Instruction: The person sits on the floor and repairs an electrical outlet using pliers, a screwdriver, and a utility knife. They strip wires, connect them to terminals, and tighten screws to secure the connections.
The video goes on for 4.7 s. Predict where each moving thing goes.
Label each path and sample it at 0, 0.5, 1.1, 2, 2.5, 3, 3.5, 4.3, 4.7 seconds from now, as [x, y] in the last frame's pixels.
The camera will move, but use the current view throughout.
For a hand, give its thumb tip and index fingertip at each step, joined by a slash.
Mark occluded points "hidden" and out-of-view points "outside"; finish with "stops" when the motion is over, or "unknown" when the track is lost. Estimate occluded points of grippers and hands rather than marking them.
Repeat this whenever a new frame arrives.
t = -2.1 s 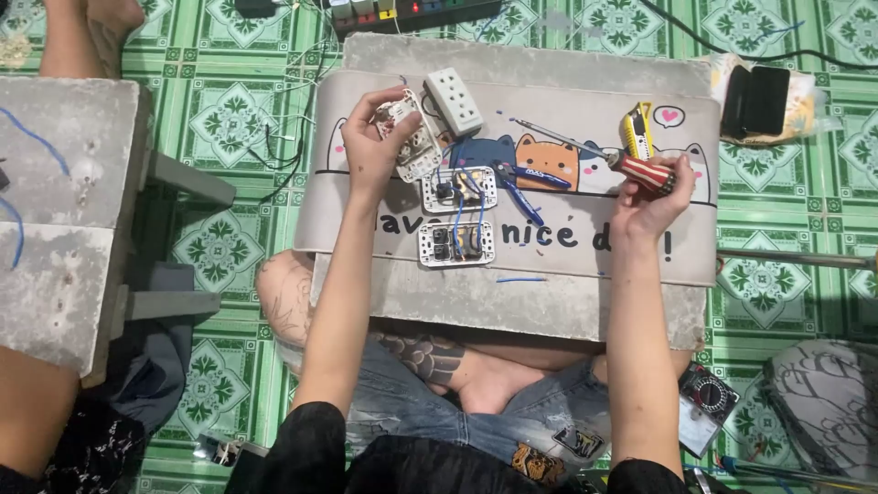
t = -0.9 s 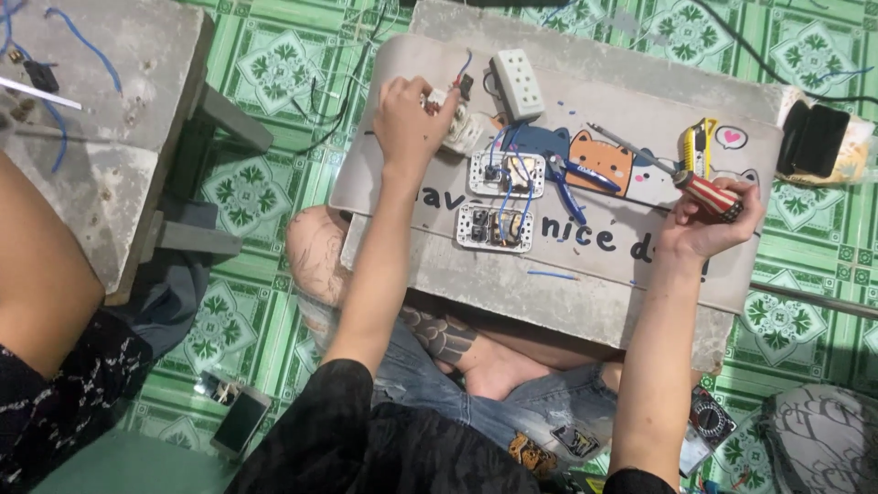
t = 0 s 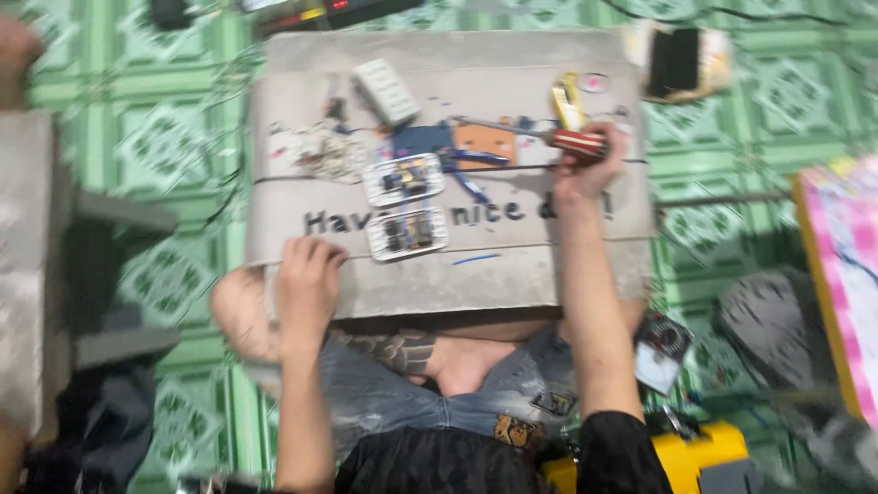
white outlet plate with red wire stubs: [329, 152] [329, 152] [329, 152] [316, 152] [283, 139] [281, 140] [291, 126] [365, 142] [377, 146]
large red and white handled screwdriver: [554, 139] [517, 125] [501, 152] [525, 117] [492, 120] stops
small green handled screwdriver: hidden hidden hidden hidden hidden hidden hidden [454, 154] [479, 156]
left hand: [345, 254]/[339, 257] [500, 230]/[507, 225] [419, 175]/[420, 171] [334, 179]/[301, 128] [281, 158]/[257, 128] [282, 158]/[251, 133] [290, 145]/[248, 117] [390, 162]/[358, 120] [389, 173]/[367, 126]
right hand: [619, 123]/[597, 135] [597, 121]/[578, 129] [576, 127]/[562, 129] [548, 128]/[541, 126] [595, 127]/[602, 128] outside outside [458, 159]/[467, 150] [492, 156]/[484, 142]

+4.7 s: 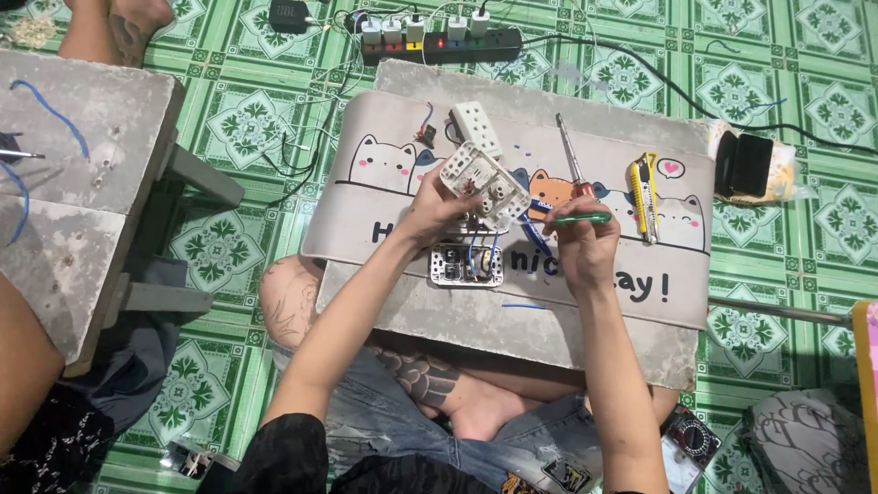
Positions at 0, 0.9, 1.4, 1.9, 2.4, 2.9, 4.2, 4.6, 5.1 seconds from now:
white outlet plate with red wire stubs: [484, 185] [497, 184] [495, 183] [495, 181] [499, 191] [500, 193] [503, 194] stops
small green handled screwdriver: [571, 220] [554, 215] [552, 220] [545, 223] [544, 223] [545, 225] [541, 227] [545, 228] [550, 228]
left hand: [488, 211]/[480, 166] [502, 215]/[487, 137] [502, 208]/[479, 130] [500, 203]/[479, 134] [502, 216]/[488, 151] [502, 218]/[490, 150] [503, 218]/[491, 149] [506, 221]/[493, 155] [507, 223]/[496, 158]
right hand: [584, 223]/[578, 209] [549, 217]/[560, 212] [538, 221]/[552, 216] [537, 218]/[535, 212] [543, 217]/[538, 212] [541, 222]/[550, 188] [548, 219]/[555, 185] [549, 221]/[563, 179] [547, 226]/[561, 181]

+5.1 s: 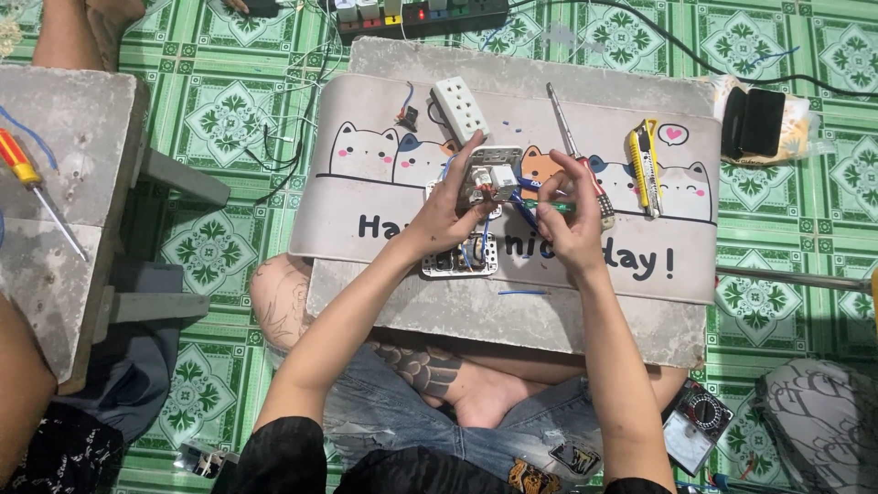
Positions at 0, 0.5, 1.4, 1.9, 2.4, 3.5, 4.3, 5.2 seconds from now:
white outlet plate with red wire stubs: [491, 177] [495, 176] [453, 157] [461, 171] [467, 178] [484, 181] [480, 180] [485, 186]
small green handled screwdriver: [543, 204] [568, 196] [572, 191] [548, 204] [550, 210] [558, 210] [530, 217] [521, 216]
left hand: [496, 203]/[478, 133] [503, 214]/[486, 143] [436, 175]/[449, 112] [435, 174]/[466, 127] [424, 166]/[475, 137] [480, 206]/[477, 147] [465, 177]/[475, 150] [473, 181]/[475, 163]
right hand: [540, 203]/[552, 151] [563, 199]/[562, 161] [588, 183]/[583, 184] [552, 208]/[558, 204] [549, 208]/[558, 203] [557, 217]/[564, 206] [542, 212]/[553, 221] [520, 216]/[536, 230]

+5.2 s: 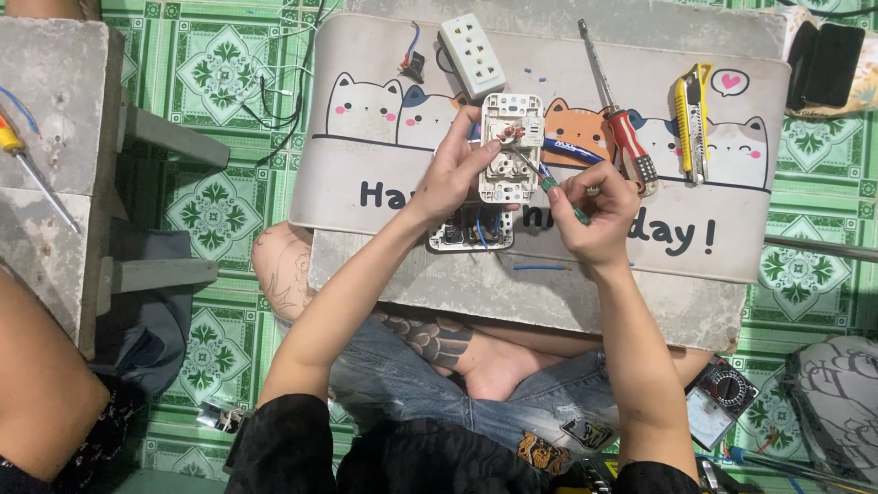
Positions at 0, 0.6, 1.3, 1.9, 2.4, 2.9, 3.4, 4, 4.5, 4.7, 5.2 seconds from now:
white outlet plate with red wire stubs: [510, 148] [512, 148] [502, 137] [498, 141] [498, 145] [505, 152] [498, 146] [495, 137] [504, 141] stops
small green handled screwdriver: [551, 185] [550, 185] [546, 172] [545, 180] [546, 182] [547, 182] [542, 181] [539, 180] [536, 195] [538, 192] [529, 196]
left hand: [496, 142]/[499, 118] [496, 141]/[498, 119] [486, 132]/[489, 112] [488, 135]/[481, 118] [483, 136]/[486, 120] [493, 143]/[499, 120] [480, 133]/[494, 116] [465, 126]/[474, 95] [476, 142]/[497, 107] [481, 144]/[498, 103] [479, 153]/[502, 106]
right hand: [550, 184]/[569, 202] [547, 182]/[567, 196] [542, 168]/[530, 155] [536, 179]/[531, 162] [536, 189]/[529, 165] [532, 181]/[527, 164] [532, 175]/[530, 161] [528, 180]/[527, 164] [520, 190]/[520, 172] [525, 192]/[521, 174] [521, 200]/[516, 182]

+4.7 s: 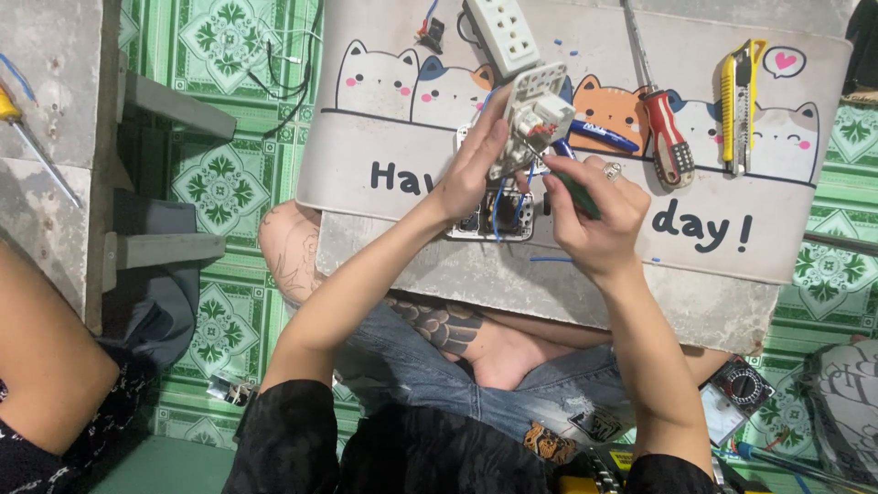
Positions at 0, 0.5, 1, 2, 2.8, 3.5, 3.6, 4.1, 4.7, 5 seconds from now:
white outlet plate with red wire stubs: [534, 119] [532, 121] [524, 120] [512, 114] [520, 115] [534, 119] [536, 132] [529, 126] [520, 114] [534, 129]
small green handled screwdriver: [567, 180] [558, 187] [535, 201] [498, 207] [510, 194] [543, 206] [565, 201] [538, 206] [497, 207] [554, 208]
left hand: [506, 123]/[528, 73] [503, 133]/[534, 77] [497, 137]/[527, 76] [468, 117]/[504, 58] [480, 131]/[512, 72] [491, 119]/[537, 76] [495, 126]/[548, 88] [493, 128]/[539, 85] [481, 112]/[505, 68] [501, 123]/[545, 83]
right hand: [552, 179]/[549, 159] [548, 191]/[544, 170] [526, 197]/[527, 171] [491, 188]/[493, 168] [507, 180]/[504, 159] [532, 186]/[522, 169] [544, 186]/[538, 173] [534, 188]/[524, 164] [492, 186]/[496, 166] [529, 193]/[534, 174]

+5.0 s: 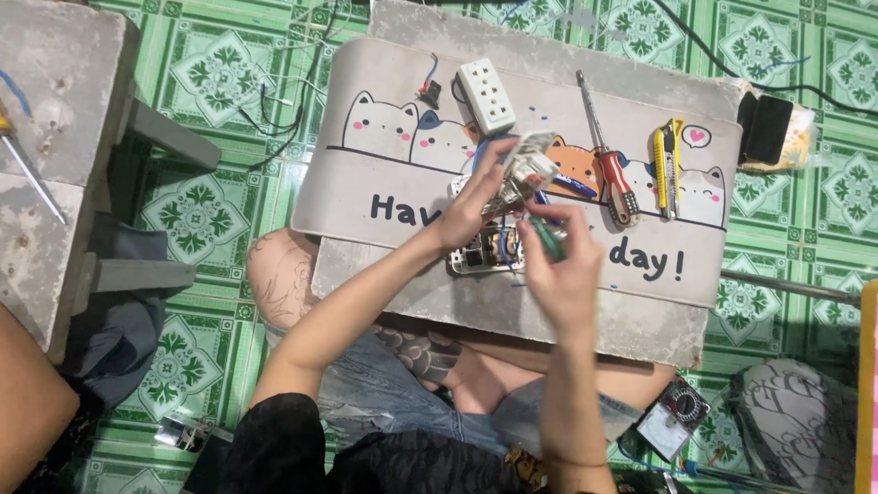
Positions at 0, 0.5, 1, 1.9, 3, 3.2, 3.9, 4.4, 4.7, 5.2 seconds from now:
white outlet plate with red wire stubs: [523, 172] [524, 176] [511, 160] [513, 175] [488, 167] [489, 174] [488, 183] [485, 181] [488, 185] [490, 187]
small green handled screwdriver: [542, 231] [541, 234] [501, 227] [609, 236] [528, 230] [517, 236] [542, 225] [522, 234] [527, 238] [539, 234]
left hand: [500, 165]/[528, 139] [498, 170]/[535, 155] [479, 155]/[503, 128] [514, 183]/[513, 163] [488, 158]/[508, 131] [482, 158]/[503, 127] [467, 143]/[518, 163] [457, 149]/[514, 157] [456, 155]/[516, 163] [471, 144]/[522, 179]
right hand: [521, 220]/[526, 204] [528, 224]/[525, 214] [497, 209]/[497, 204] [582, 213]/[587, 205] [521, 218]/[519, 207] [511, 221]/[513, 213] [525, 222]/[519, 214] [524, 231]/[520, 221] [524, 229]/[517, 220] [530, 230]/[523, 223]

